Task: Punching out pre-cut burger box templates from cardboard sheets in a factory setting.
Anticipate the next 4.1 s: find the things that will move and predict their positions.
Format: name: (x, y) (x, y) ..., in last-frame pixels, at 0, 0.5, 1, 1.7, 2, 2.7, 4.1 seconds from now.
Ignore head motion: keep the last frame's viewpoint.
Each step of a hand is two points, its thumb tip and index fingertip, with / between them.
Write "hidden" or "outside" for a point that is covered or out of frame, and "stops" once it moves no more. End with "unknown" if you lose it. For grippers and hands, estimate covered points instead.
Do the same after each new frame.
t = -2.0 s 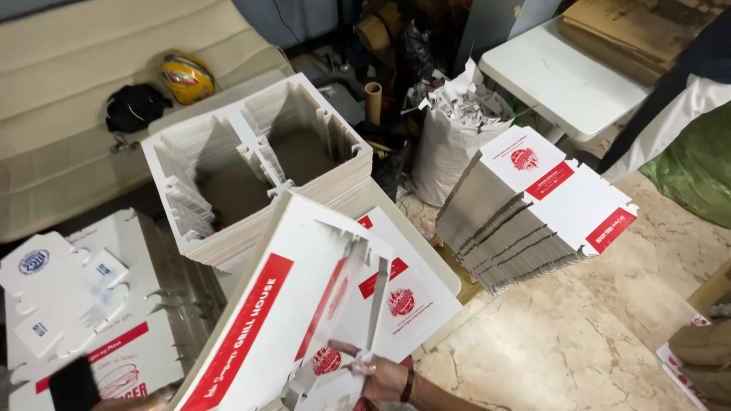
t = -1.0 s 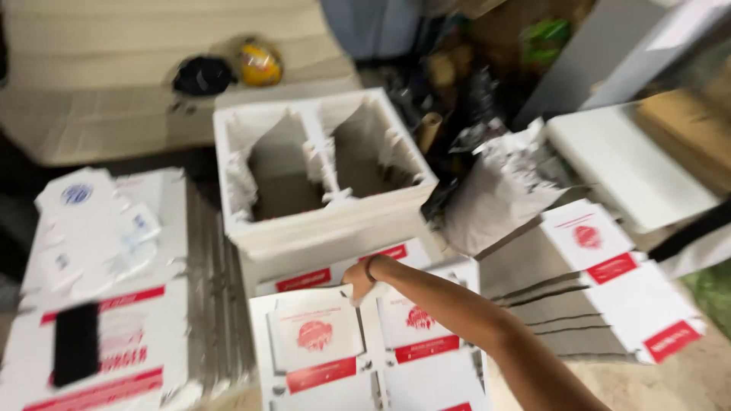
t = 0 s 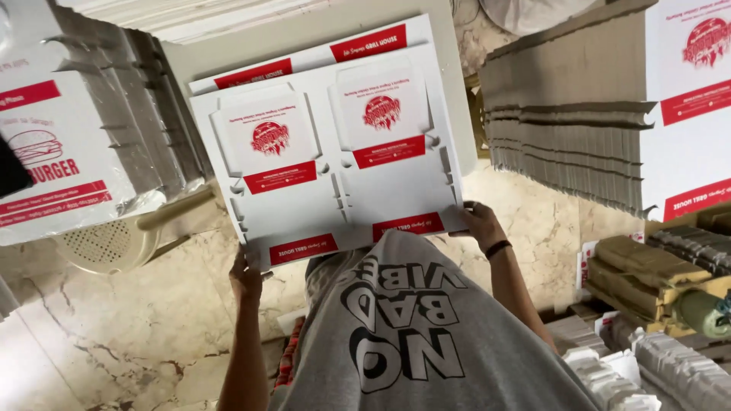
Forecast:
stack of die-cut white and red cardboard sheets: (328, 160) (327, 154) (325, 151) (323, 155) (327, 155) (330, 145) (338, 143)
left hand: (255, 256)/(239, 244) (260, 246)/(244, 238) (257, 249)/(243, 241) (436, 198)/(421, 152) (432, 194)/(425, 143) (432, 204)/(429, 152) (428, 198)/(429, 149)
right hand: (454, 210)/(456, 202) (450, 192)/(452, 180) (455, 184)/(458, 178) (444, 206)/(442, 207) (440, 210)/(451, 217) (447, 201)/(450, 203) (447, 200)/(456, 226)

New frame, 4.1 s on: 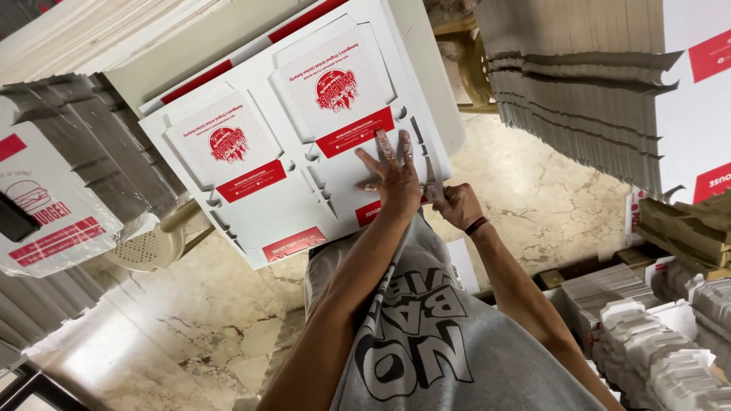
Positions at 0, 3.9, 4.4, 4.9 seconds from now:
stack of die-cut white and red cardboard sheets: (299, 143) (309, 131) (308, 138) (306, 141)
right hand: (430, 187)/(442, 216) (327, 179)/(351, 141) (368, 215)/(362, 226) (447, 188)/(444, 183)

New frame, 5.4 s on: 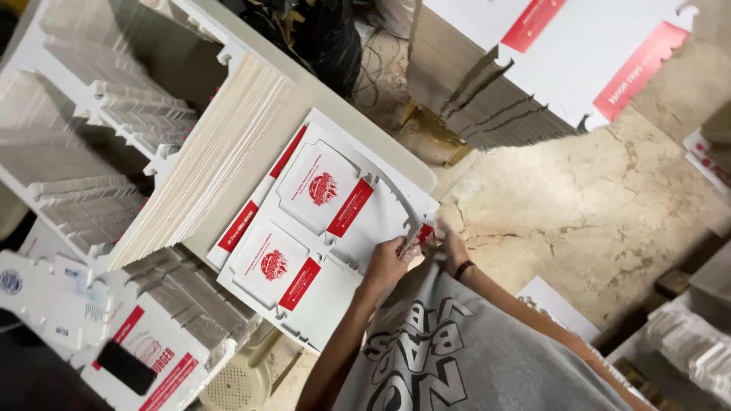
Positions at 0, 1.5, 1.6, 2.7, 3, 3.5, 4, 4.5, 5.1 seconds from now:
stack of die-cut white and red cardboard sheets: (320, 242) (313, 245) (308, 243) (327, 229) stops
bunch of white and red burger box templates: (354, 215) (353, 212) (360, 191) (515, 94) (541, 66) (536, 34) (525, 42) (525, 47) (547, 27)
left hand: (416, 249)/(412, 241) (369, 264)/(365, 271) (368, 267)/(368, 271) (366, 134)/(356, 111) (410, 51)/(383, 10) (449, 33)/outside (458, 12)/outside (460, 12)/outside (380, 122)/(337, 85)
right hand: (437, 221)/(434, 223) (410, 228)/(420, 224) (407, 223)/(422, 214) (652, 102)/(650, 92) (658, 79)/(661, 89) (715, 1)/outside (666, 25)/(662, 22) (669, 33)/(675, 20) outside/(697, 79)

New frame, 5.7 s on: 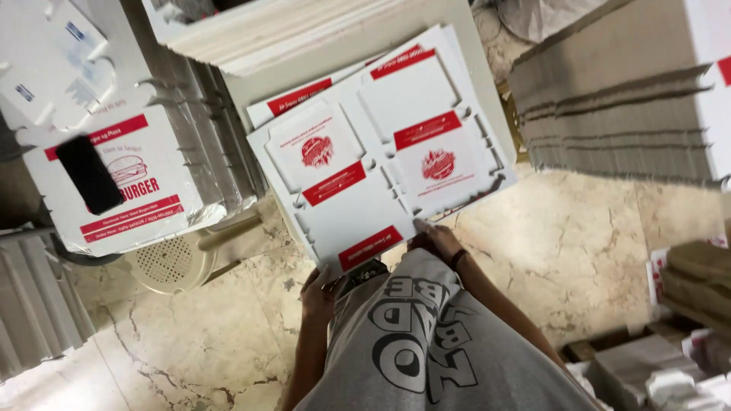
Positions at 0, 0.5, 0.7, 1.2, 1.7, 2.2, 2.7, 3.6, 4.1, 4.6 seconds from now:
stack of die-cut white and red cardboard sheets: (379, 160) (379, 159) (377, 154) (373, 157) (381, 163) (382, 165) (381, 162) (383, 158) (397, 163) (392, 165)
left hand: (326, 269)/(323, 261) (305, 253)/(286, 236) (361, 222)/(331, 190) (377, 224)/(355, 195) (378, 231)/(361, 187) (368, 230)/(358, 186) (383, 236)/(367, 195) (293, 161)/(273, 131) (281, 134)/(278, 124) (275, 134)/(273, 124)
right hand: (422, 225)/(415, 232) (392, 227)/(388, 225) (383, 234)/(388, 235) (388, 230)/(394, 236) (400, 231)/(407, 235) (400, 231)/(412, 237) (406, 244)/(402, 238) (469, 209)/(491, 209) (490, 201)/(514, 213) (515, 191)/(522, 191)

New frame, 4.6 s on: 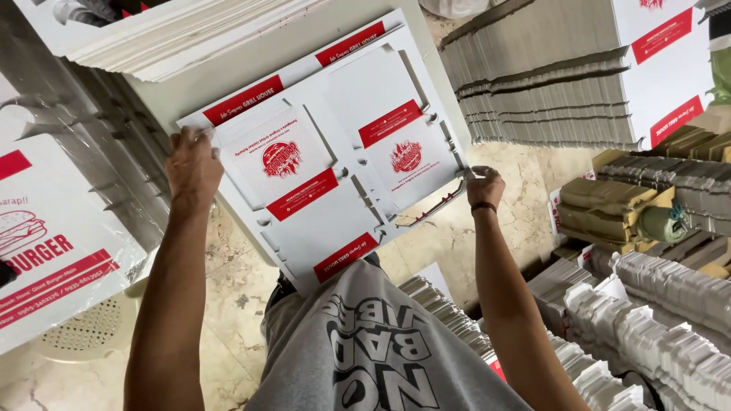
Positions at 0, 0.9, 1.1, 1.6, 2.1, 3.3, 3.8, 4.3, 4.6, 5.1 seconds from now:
left hand: (217, 150)/(211, 138) (219, 148)/(210, 130) (219, 149)/(209, 130) (224, 152)/(216, 127) (222, 142)/(225, 114) (372, 227)/(352, 186) (355, 219)/(338, 182) (339, 253)/(354, 246) (337, 250)/(345, 241) (312, 256)/(345, 241)
right hand: (469, 170)/(475, 169) (524, 203)/(536, 193) (490, 180)/(496, 172) (476, 175)/(478, 168) (483, 173)/(485, 172) (375, 237)/(380, 227) (384, 226)/(384, 228) unknown

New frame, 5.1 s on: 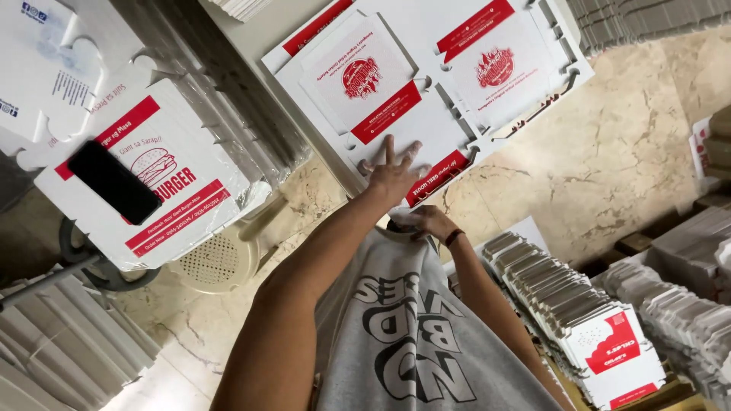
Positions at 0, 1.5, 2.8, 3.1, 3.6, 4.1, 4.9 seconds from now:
stack of die-cut white and red cardboard sheets: (428, 78) (430, 77) (431, 75) (432, 78) (432, 81) (447, 73) (409, 87)
left hand: (394, 185)/(428, 169) (406, 191)/(434, 165) (403, 180)/(422, 145) (359, 171)/(334, 135) (552, 116)/(548, 103) (546, 109)/(547, 96) (470, 123)/(442, 98)
right hand: (407, 215)/(407, 219) (407, 205)/(401, 217) (409, 211)/(397, 227) (510, 189)/(505, 184) (577, 91)/(567, 89) (617, 63)/(577, 72) (554, 62)/(548, 40)

